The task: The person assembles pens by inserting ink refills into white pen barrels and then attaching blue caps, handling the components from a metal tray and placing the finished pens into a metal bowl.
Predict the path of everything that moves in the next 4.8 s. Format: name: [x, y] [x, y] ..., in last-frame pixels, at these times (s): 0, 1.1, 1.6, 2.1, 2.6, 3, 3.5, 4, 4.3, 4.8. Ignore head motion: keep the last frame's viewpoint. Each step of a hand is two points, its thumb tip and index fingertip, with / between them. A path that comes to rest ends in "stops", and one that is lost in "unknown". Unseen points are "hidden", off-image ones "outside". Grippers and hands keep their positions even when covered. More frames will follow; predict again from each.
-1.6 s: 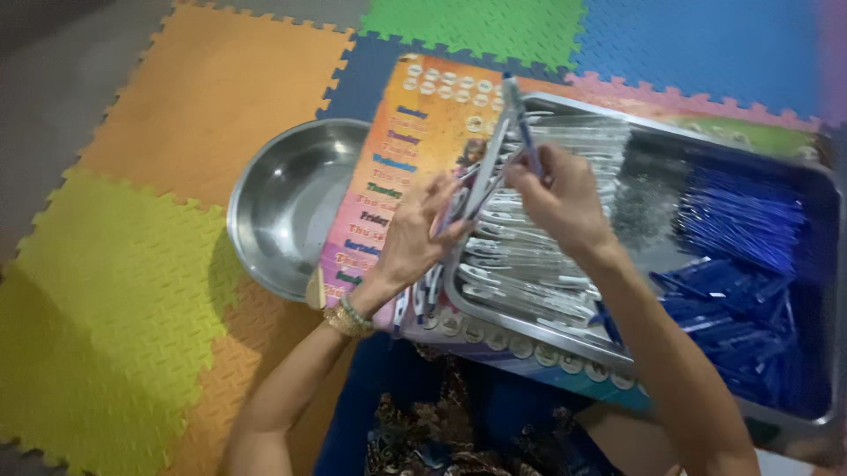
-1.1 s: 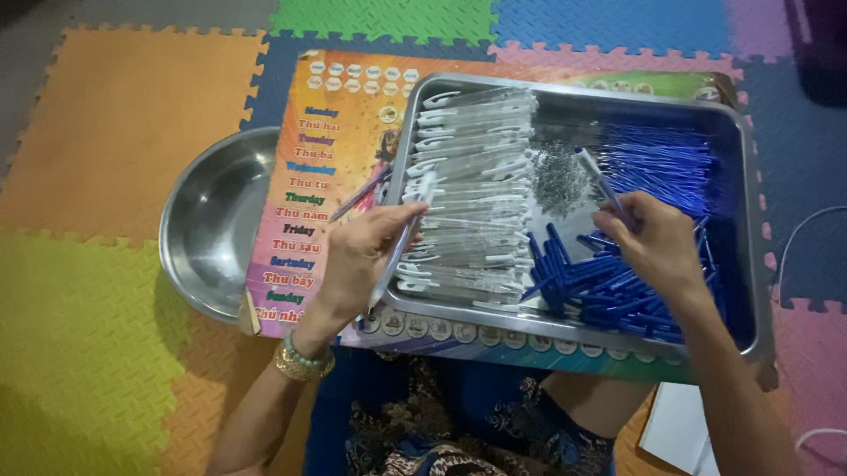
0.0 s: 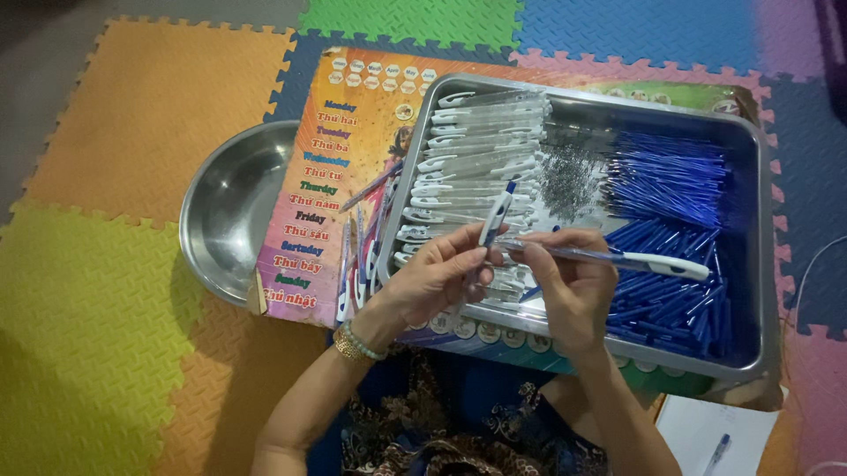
blue pen with white clip: [602, 257] [613, 269] [624, 268] [600, 263] [623, 323] [609, 248] [647, 218] [644, 223] [582, 257] [598, 248]
clear pen barrel with white clip: [484, 242] [498, 253] [495, 267] [514, 249] [491, 253] [503, 270] [502, 281] [497, 272] [494, 280] [515, 265]
blue plastic pen plunger: hidden hidden hidden hidden hidden hidden [568, 237] [594, 249] hidden hidden
left hand: [484, 252]/[503, 228] [493, 268]/[522, 246] [504, 277]/[511, 236] [517, 260]/[531, 219] [492, 271]/[512, 236] [508, 262]/[534, 245] [511, 274]/[536, 256] [503, 264]/[526, 245] [505, 261]/[526, 249] [521, 268]/[535, 260]
right hand: [533, 247]/[544, 241] [545, 252]/[547, 249] [530, 253]/[540, 253] [542, 238]/[557, 242] [558, 275]/[560, 282] [545, 225]/[527, 225] [607, 197]/[590, 215] [602, 218]/[596, 229] [568, 261]/[571, 261] [560, 245]/[528, 250]

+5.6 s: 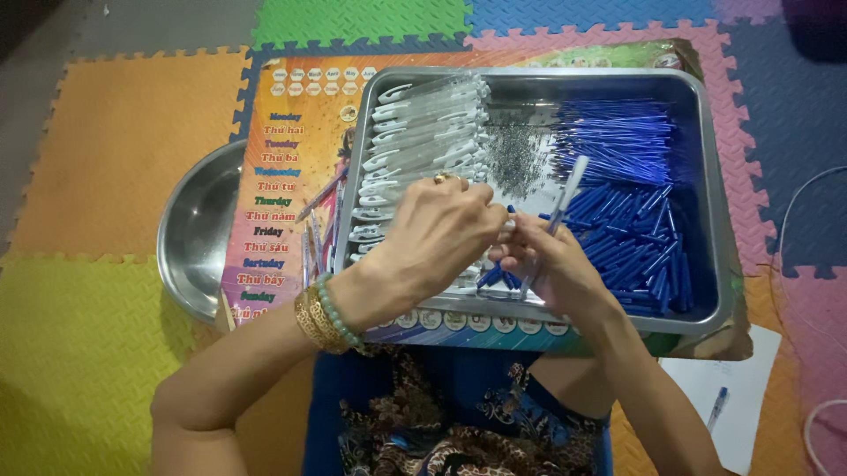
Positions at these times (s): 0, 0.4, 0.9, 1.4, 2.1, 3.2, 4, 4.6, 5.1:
blue pen with white clip: [553, 225] [563, 225] [559, 228] [559, 226] [605, 210] [720, 144] [611, 174] [653, 147] [664, 152]
clear pen barrel with white clip: [484, 227] [479, 227] [491, 223] [488, 233] [456, 214] [446, 210] [551, 181] [538, 161] [517, 138]
thin blue ink refill: hidden hidden hidden hidden [530, 221] [630, 178] hidden hidden hidden
left hand: [476, 229]/[481, 227] [459, 222]/[473, 225] [483, 220]/[490, 222] [478, 233]/[490, 236] [462, 218]/[478, 212] [465, 207]/[480, 202] [555, 200]/[555, 190] [539, 163]/[541, 168] [525, 140]/[526, 133]
right hand: [517, 218]/[493, 222] [519, 228]/[502, 225] [521, 213]/[500, 223] [521, 212]/[493, 217] [554, 221]/[547, 222] [677, 150]/[671, 142] [614, 183]/[614, 172] [645, 164]/[652, 153] [650, 162]/[665, 156]

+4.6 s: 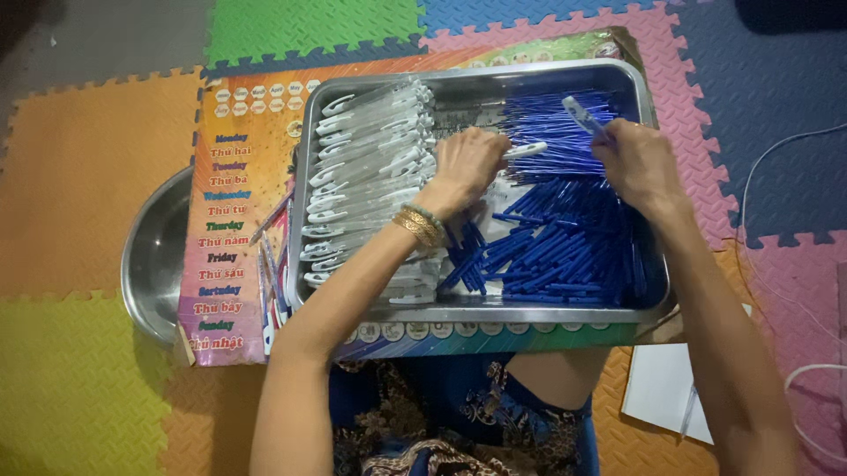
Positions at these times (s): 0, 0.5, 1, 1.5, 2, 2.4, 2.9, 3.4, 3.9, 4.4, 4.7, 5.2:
blue pen with white clip: [602, 134] [611, 138] [626, 193] [580, 208] [571, 213] [569, 213] [570, 213] [571, 213] [579, 212] [599, 254] [556, 281] [535, 290]
clear pen barrel with white clip: [492, 157] [465, 138] [275, 85] [338, 136] [353, 146] [363, 170] [382, 175] hidden hidden hidden hidden hidden
clear pen barrel with white clip: [277, 213] [277, 213] [277, 213] [277, 213] [277, 213] [277, 213] [277, 213] [281, 210] [290, 190] [306, 238] [404, 284] [430, 305]
left hand: [493, 160]/[496, 164] [473, 139]/[474, 131] [291, 77]/[281, 78] [311, 115]/[314, 125] [331, 128]/[318, 128] [351, 161]/[336, 158] [352, 178]/[346, 170] [278, 227]/[273, 231] [292, 196]/[281, 213] [310, 236]/[320, 222] [408, 290]/[414, 250] [443, 313]/[451, 273]
right hand: [597, 151]/[602, 140] [599, 149]/[613, 141] [603, 205]/[604, 198] [563, 222]/[559, 219] [555, 227]/[551, 225] [552, 229]/[550, 226] [553, 229]/[551, 226] [556, 231]/[554, 228] [559, 229]/[558, 231] [613, 244]/[549, 250] [475, 289]/[503, 281] [457, 285]/[470, 283]

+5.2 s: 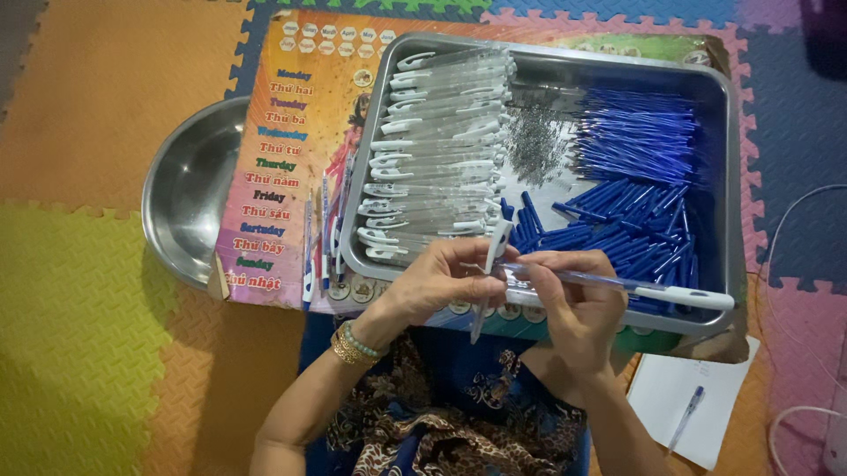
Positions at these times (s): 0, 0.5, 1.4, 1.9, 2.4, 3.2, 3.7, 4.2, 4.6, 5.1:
blue pen with white clip: [615, 283] [617, 287] [617, 235] [624, 215] [633, 210] [596, 214] [616, 209] [636, 204] [650, 191] [682, 166]
clear pen barrel with white clip: [487, 280] [496, 285] [499, 280] [499, 288] [484, 296] [522, 267] [543, 249] [562, 232] [515, 246] [493, 276]
blue plastic pen plunger: hidden hidden [548, 242] [562, 252] [556, 254] hidden hidden hidden hidden hidden
left hand: [505, 291]/[516, 253] [515, 296]/[525, 255] [513, 281]/[527, 252] [517, 271]/[542, 256] [504, 267]/[527, 248] [545, 267]/[549, 249] [626, 189]/[601, 201] [570, 239]/[580, 242] [529, 253]/[568, 221] [531, 261]/[560, 227]
right hand: [531, 265]/[543, 266] [534, 266]/[547, 269] [568, 237]/[552, 221] [592, 222]/[577, 237] [599, 215]/[584, 228] [574, 241]/[548, 246] [581, 200]/[586, 190] [592, 210]/[589, 231] [596, 241]/[589, 207] [636, 175]/[615, 182]

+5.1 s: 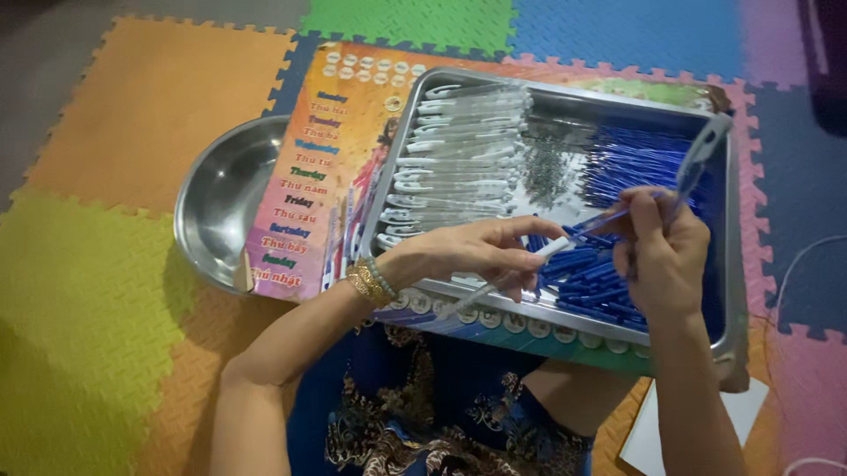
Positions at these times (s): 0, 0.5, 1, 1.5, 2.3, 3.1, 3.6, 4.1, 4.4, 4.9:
blue pen with white clip: [682, 189] [694, 175] [758, 146] [725, 165] [605, 223] [624, 164] [566, 240] [566, 176] [585, 134] [531, 65]
clear pen barrel with white clip: [506, 278] [519, 281] [517, 271] [513, 264] [567, 215] [580, 181] [548, 210] [497, 152] [490, 150] [475, 92]
thin blue ink refill: [593, 225] [618, 216] [663, 171] [649, 176] hidden hidden hidden hidden hidden hidden
left hand: [541, 263]/[569, 239] [548, 262]/[577, 240] [545, 239]/[557, 215] [523, 224]/[532, 195] [558, 197]/[559, 197] [548, 188]/[531, 191] [557, 194]/[568, 190] [499, 144]/[493, 140] [498, 146]/[495, 142] [471, 81]/[472, 62]
right hand: [640, 195]/[621, 202] [656, 181]/[638, 187] [711, 142]/[722, 150] [684, 167]/[700, 165] [577, 231]/[590, 219] [591, 180]/[608, 174] [552, 240]/[556, 223] [540, 190]/[553, 176] [548, 161]/[553, 156] [513, 81]/[515, 80]

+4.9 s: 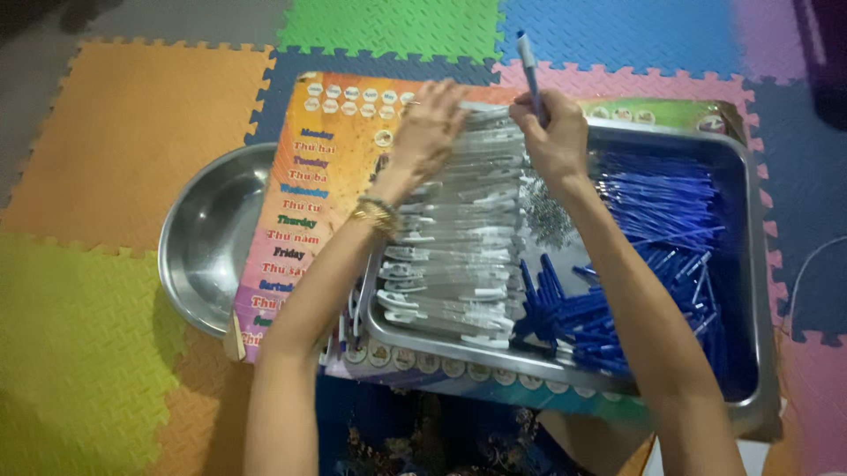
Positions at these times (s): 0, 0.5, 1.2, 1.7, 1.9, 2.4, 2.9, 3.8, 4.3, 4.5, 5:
blue pen with white clip: [533, 90] [539, 103] [618, 153] [736, 243] [732, 279] [698, 311] [545, 341] [617, 318] [679, 355] [658, 365] [654, 383]
blue pen with white clip: [331, 306] [331, 306] [331, 306] [331, 306] [331, 306] [324, 307] [408, 330] [535, 380] [514, 374] [517, 377] [521, 377]
left hand: [469, 109]/[469, 86] [506, 132]/[513, 115] [523, 130]/[529, 102] [403, 145]/[393, 135] [336, 266]/[324, 246] [337, 294]/[329, 266] [406, 303]/[382, 288] [493, 381]/[517, 362] [515, 355]/[535, 332] [519, 358]/[540, 333] [525, 366]/[543, 329]
right hand: [515, 107]/[517, 107] [529, 122]/[534, 121] [596, 175]/[592, 174] [704, 249]/[685, 248] [703, 285]/[680, 282] [670, 316]/[650, 313] [499, 365]/[503, 323] [571, 346]/[567, 331] [709, 360]/[617, 328] [578, 350]/[598, 349] [556, 353]/[569, 357]

